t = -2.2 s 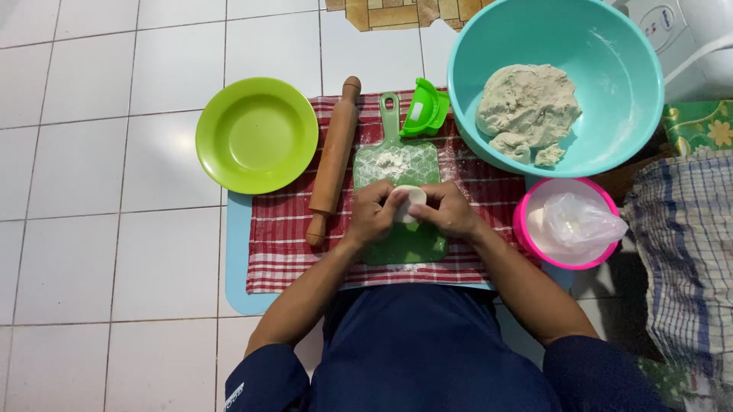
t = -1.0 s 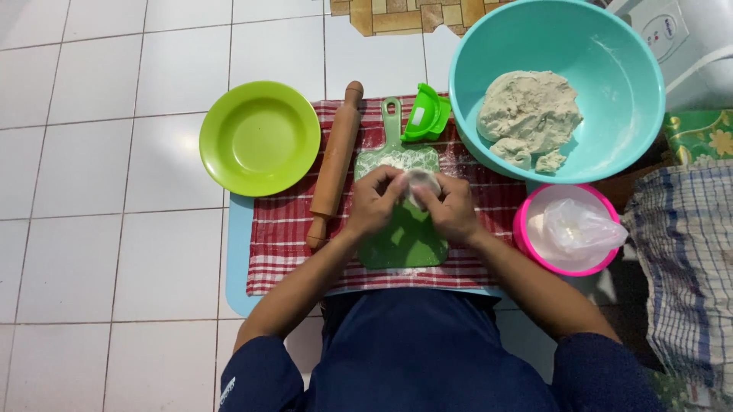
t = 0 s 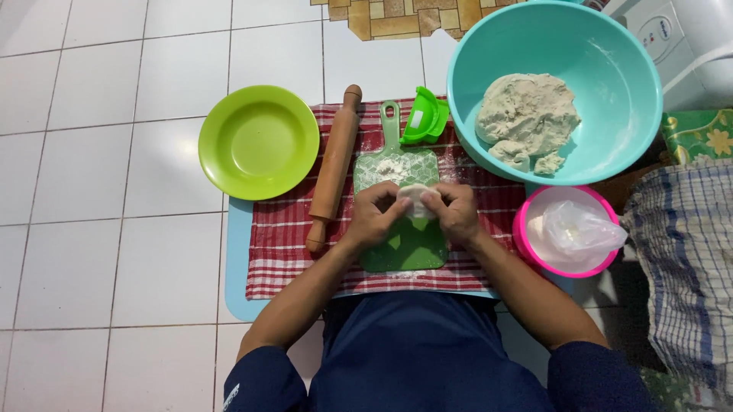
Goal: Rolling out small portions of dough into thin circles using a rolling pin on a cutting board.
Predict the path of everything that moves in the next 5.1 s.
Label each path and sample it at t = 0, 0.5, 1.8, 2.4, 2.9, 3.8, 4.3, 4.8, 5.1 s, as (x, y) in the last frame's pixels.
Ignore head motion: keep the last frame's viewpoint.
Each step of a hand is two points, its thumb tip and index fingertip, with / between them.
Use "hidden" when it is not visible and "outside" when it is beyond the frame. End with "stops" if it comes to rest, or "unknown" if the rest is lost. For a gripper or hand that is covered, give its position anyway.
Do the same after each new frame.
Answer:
left hand: (411, 200)/(409, 203) (415, 209)/(410, 210) (409, 194)/(402, 204) (407, 191)/(409, 191) (407, 191)/(407, 188) (407, 193)/(406, 194) (410, 198)/(416, 192) (411, 202)/(415, 191) (403, 195)/(404, 192)
right hand: (422, 192)/(425, 210) (419, 195)/(422, 210) (420, 191)/(430, 214) (414, 196)/(411, 198) (423, 187)/(419, 181) (415, 193)/(415, 195) stops

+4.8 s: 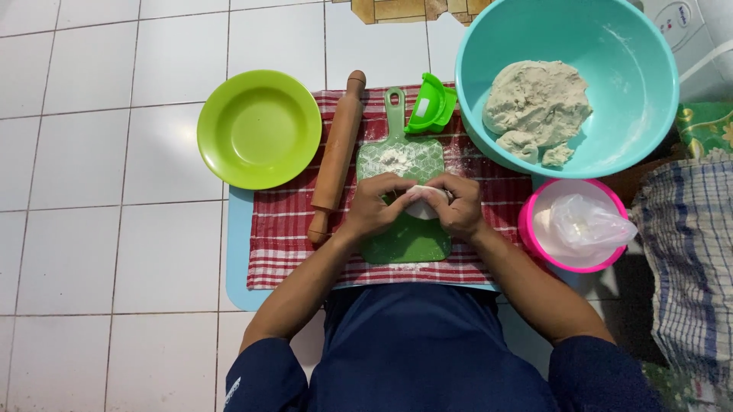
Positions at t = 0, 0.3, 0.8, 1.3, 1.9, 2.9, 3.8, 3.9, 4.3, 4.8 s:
small piece of white dough: (424, 201) (419, 194) (422, 186) (412, 185) (414, 200) (426, 203) stops
left hand: (417, 193)/(421, 182) (408, 187)/(409, 183) (411, 183)/(413, 180) (407, 184)/(408, 179) (414, 186)/(408, 197) (384, 187)/(391, 199) (413, 186)/(413, 198) (413, 188)/(414, 195) (414, 191)/(406, 202) (411, 189)/(396, 216)
right hand: (422, 189)/(421, 190) (426, 183)/(422, 185) (421, 183)/(419, 186) (415, 185)/(416, 185) (416, 195)/(423, 204) (438, 189)/(441, 212) (418, 200)/(425, 210) (411, 203)/(425, 206) (406, 213)/(415, 210) (419, 204)/(424, 209)

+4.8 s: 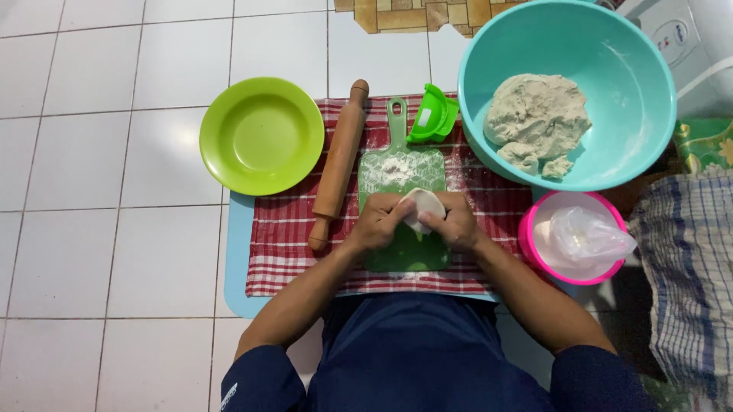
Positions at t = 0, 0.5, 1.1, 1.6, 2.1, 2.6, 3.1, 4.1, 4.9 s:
left hand: (413, 198)/(397, 225) (420, 211)/(406, 247) (409, 198)/(404, 232) (412, 196)/(403, 218) (424, 211)/(412, 228) (418, 202)/(408, 227) (412, 194)/(408, 211) (412, 192)/(407, 199) (403, 191)/(389, 216)
right hand: (420, 213)/(425, 218) (415, 222)/(429, 239) (428, 199)/(436, 228) (413, 221)/(423, 225) (421, 206)/(432, 229) (421, 205)/(433, 228) (419, 200)/(426, 217) (421, 196)/(426, 207) (415, 210)/(424, 223)

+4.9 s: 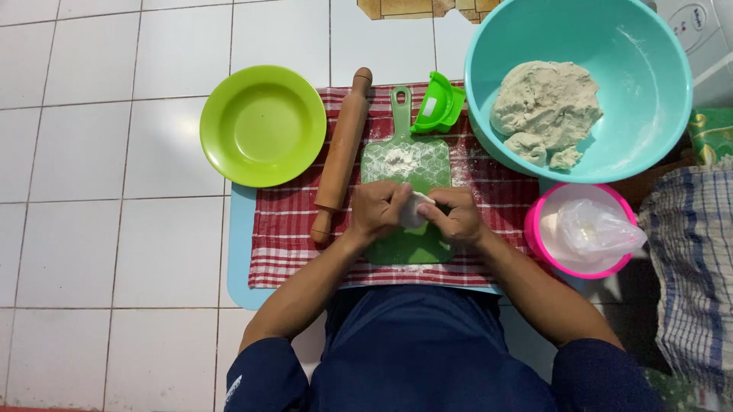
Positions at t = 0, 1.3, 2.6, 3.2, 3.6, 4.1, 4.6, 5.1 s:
small piece of white dough: (415, 208) (418, 224) (420, 185) (419, 201) (417, 188) stops
left hand: (407, 184)/(392, 209) (417, 189)/(398, 216) (416, 187)/(412, 184) (416, 190)/(419, 190) (422, 195)/(417, 172) (423, 206)/(423, 177) (427, 206)/(422, 175) (415, 190)/(415, 173)
right hand: (418, 204)/(428, 217) (413, 218)/(425, 229) (424, 189)/(427, 183) (428, 193)/(425, 186) (431, 184)/(426, 169) (431, 181)/(427, 174) stops

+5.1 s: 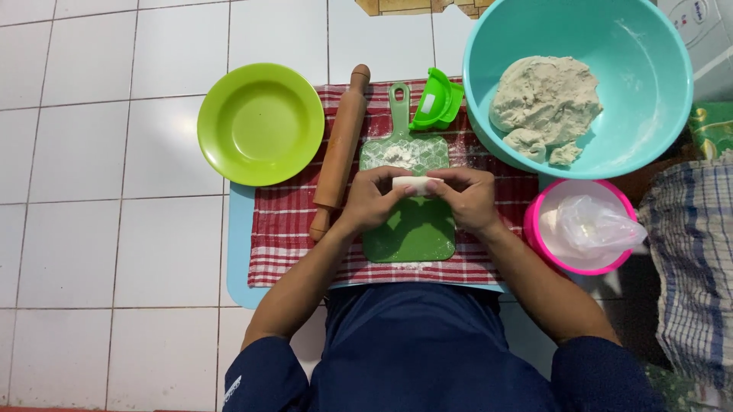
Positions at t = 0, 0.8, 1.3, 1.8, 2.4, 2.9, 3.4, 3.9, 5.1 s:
small piece of white dough: (417, 185) (420, 181) (421, 173) (412, 198) (403, 210) (404, 208) (406, 206) (412, 200) (417, 202)
left hand: (413, 186)/(413, 169) (414, 192)/(415, 173) (422, 209)/(422, 178) (427, 209)/(430, 176) (428, 229)/(426, 217) (429, 220)/(428, 200) (421, 219)/(424, 175) (428, 210)/(430, 177) (430, 211)/(427, 170)
right hand: (428, 179)/(430, 168) (426, 184)/(426, 168) (421, 193)/(427, 156) (413, 203)/(409, 185) (405, 221)/(396, 205) (400, 212)/(398, 199) (413, 213)/(400, 193) (415, 202)/(410, 189) (409, 208)/(405, 189)

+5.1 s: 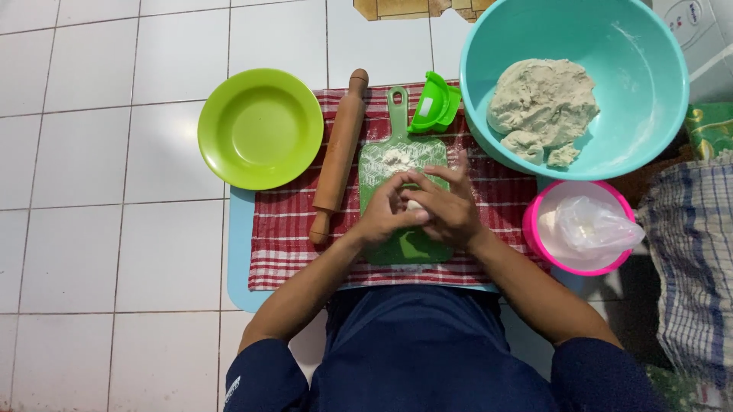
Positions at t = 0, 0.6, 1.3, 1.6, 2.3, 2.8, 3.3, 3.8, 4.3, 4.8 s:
left hand: (428, 214)/(424, 172) (424, 217)/(424, 180) (419, 197)/(420, 184) (412, 190)/(410, 185) (411, 192)/(413, 183) (426, 206)/(420, 205) (432, 228)/(424, 199) (417, 211)/(414, 171) (424, 222)/(422, 173) (420, 211)/(419, 173)
right hand: (407, 211)/(403, 192) (408, 217)/(401, 201) (403, 203)/(406, 180) (398, 214)/(409, 178) (398, 222)/(406, 185) (398, 208)/(400, 182) (405, 216)/(406, 193) (403, 215)/(399, 194) (407, 214)/(403, 198) (407, 209)/(408, 192)

